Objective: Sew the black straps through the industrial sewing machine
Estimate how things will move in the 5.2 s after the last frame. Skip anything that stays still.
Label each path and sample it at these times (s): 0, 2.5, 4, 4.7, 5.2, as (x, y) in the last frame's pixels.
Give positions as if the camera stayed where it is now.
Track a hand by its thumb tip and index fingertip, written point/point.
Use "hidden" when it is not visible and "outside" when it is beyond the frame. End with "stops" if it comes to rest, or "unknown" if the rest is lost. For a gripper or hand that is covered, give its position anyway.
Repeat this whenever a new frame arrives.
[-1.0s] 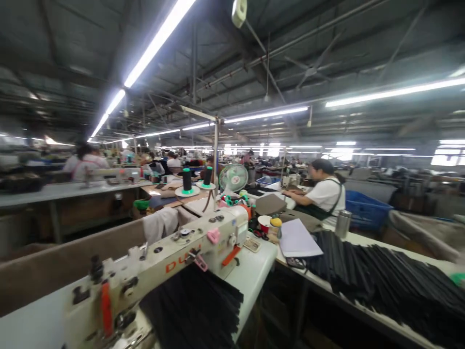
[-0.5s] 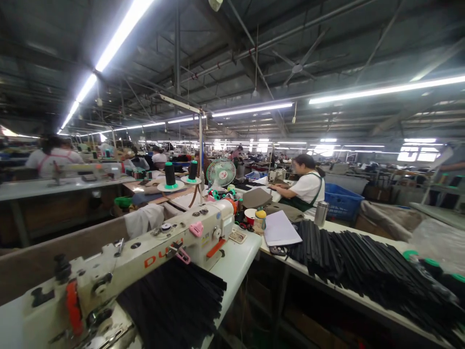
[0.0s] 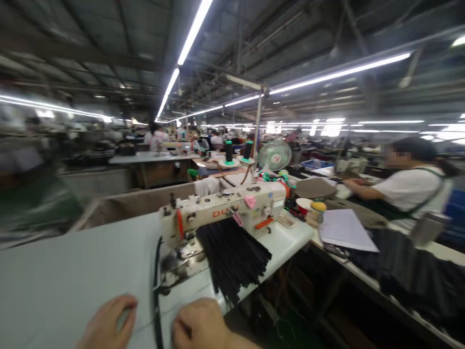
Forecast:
black strap: hidden (186, 280) (186, 281) (186, 289) (181, 268)
long black strap chain: (156, 291) (156, 291) (156, 291) (168, 290) (169, 285)
right hand: (172, 327)/(180, 329) (192, 297)/(185, 287) (193, 292)/(187, 276) (210, 253)/(221, 233) (209, 255)/(211, 249)

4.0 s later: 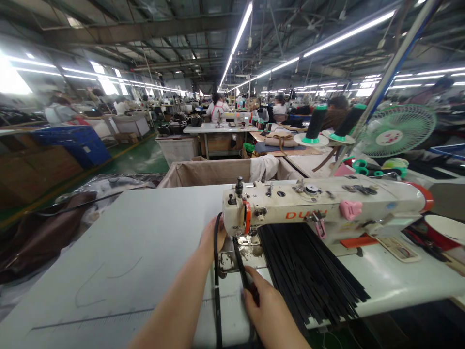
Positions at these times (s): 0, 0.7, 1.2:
black strap: (242, 271) (242, 279) (238, 254)
long black strap chain: (217, 281) (227, 284) (229, 280)
right hand: (249, 289)/(243, 266) (270, 252)/(287, 233) (270, 255)/(272, 248)

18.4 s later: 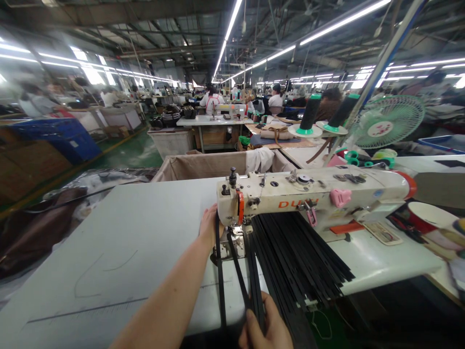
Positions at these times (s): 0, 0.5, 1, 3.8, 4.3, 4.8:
left hand: (223, 216)/(226, 210) (223, 216)/(227, 212) (223, 216)/(226, 211) (230, 245)/(234, 237) (224, 220)/(229, 217) (227, 217)/(228, 217)

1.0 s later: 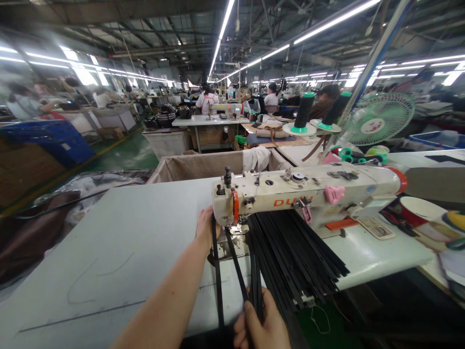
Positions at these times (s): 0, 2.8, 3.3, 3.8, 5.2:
bunch of black straps: (256, 286) hidden hidden (248, 278) hidden
long black strap chain: (218, 273) (220, 271) (217, 272) (217, 270) (222, 263)
left hand: (220, 216)/(223, 211) (227, 245)/(231, 237) (221, 220)/(226, 217) (224, 217)/(225, 217) (226, 244)/(231, 238)

